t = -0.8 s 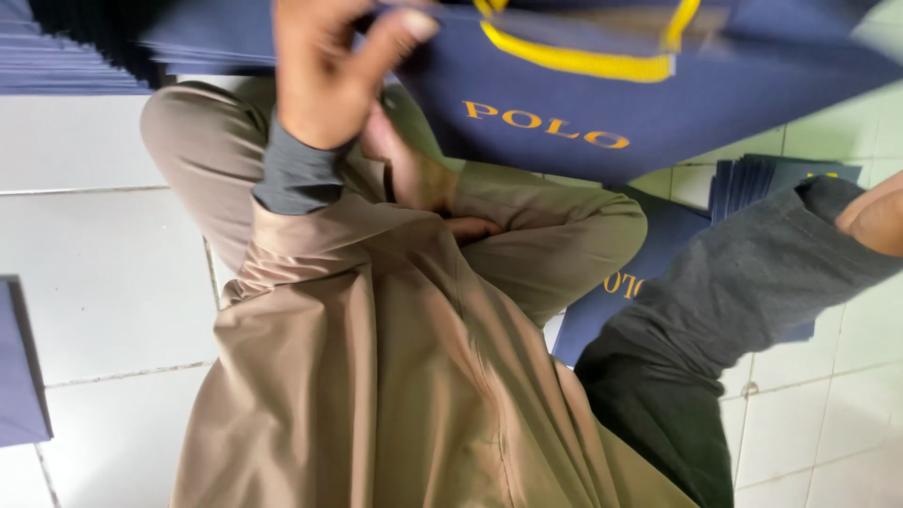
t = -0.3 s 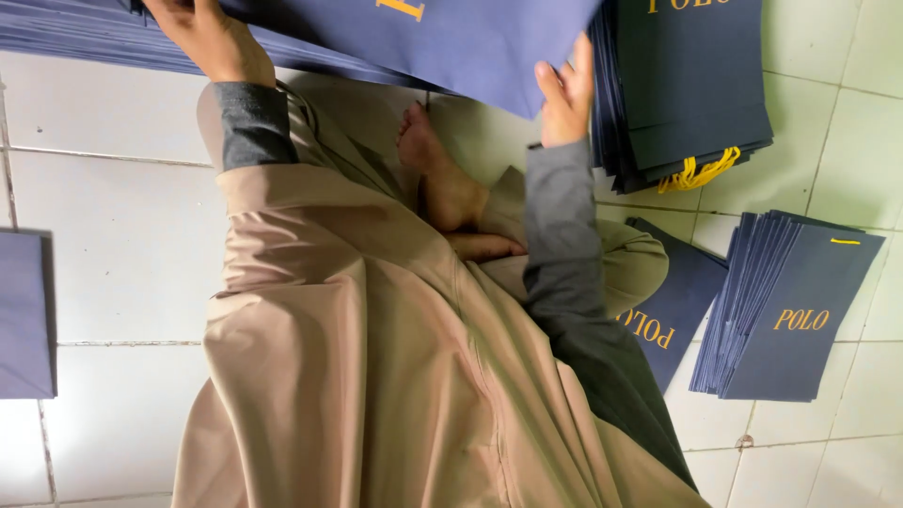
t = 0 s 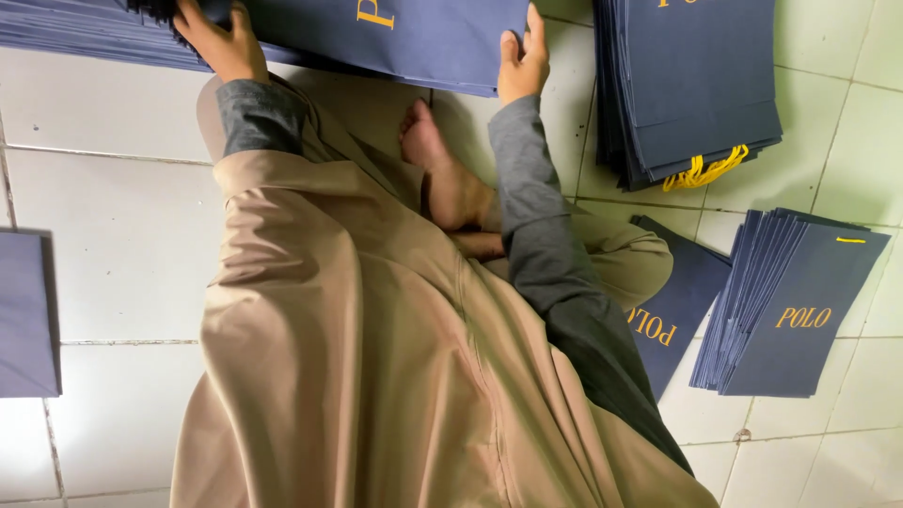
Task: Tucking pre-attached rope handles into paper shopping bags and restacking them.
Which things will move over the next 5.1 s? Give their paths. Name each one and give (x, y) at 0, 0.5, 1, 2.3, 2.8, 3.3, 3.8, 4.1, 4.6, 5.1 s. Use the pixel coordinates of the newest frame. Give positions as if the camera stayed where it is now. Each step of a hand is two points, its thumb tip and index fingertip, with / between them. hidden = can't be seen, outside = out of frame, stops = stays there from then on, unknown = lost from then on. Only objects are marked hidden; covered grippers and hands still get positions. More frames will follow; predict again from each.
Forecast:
navy POLO paper bag with yellow handles: (378, 25) (382, 6) (390, 7) (367, 11) (365, 5) outside outside stops
navy POLO paper bag with yellow handles: (700, 59) (700, 59) (700, 59) (700, 59) (700, 59) (700, 59) (714, 77) (676, 82) (656, 85) (669, 160)
left hand: (235, 6)/outside outside outside unknown
right hand: (509, 39)/(532, 5) (500, 24)/outside (477, 83)/outside (472, 66)/outside (464, 70)/outside (465, 80)/outside (603, 66)/(656, 29) (584, 140)/(600, 94) (650, 172)/(722, 159) (713, 211)/(784, 196)

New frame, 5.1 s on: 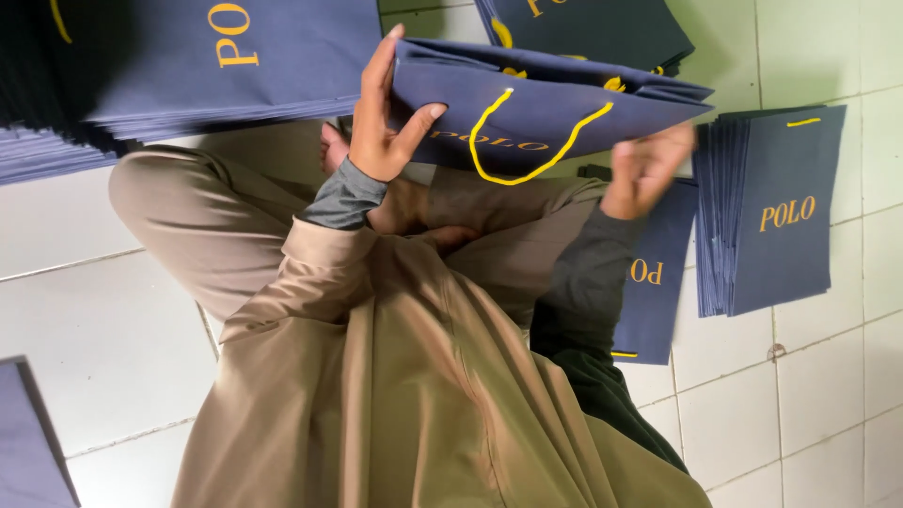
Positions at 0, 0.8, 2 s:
navy POLO paper bag with yellow handles: (536, 120) (536, 139) (523, 142)
left hand: (441, 109)/(391, 39) (466, 140)/(464, 133) (455, 145)/(468, 141)
right hand: (627, 149)/(687, 114) (512, 147)/(507, 136) (553, 137)/(553, 125)

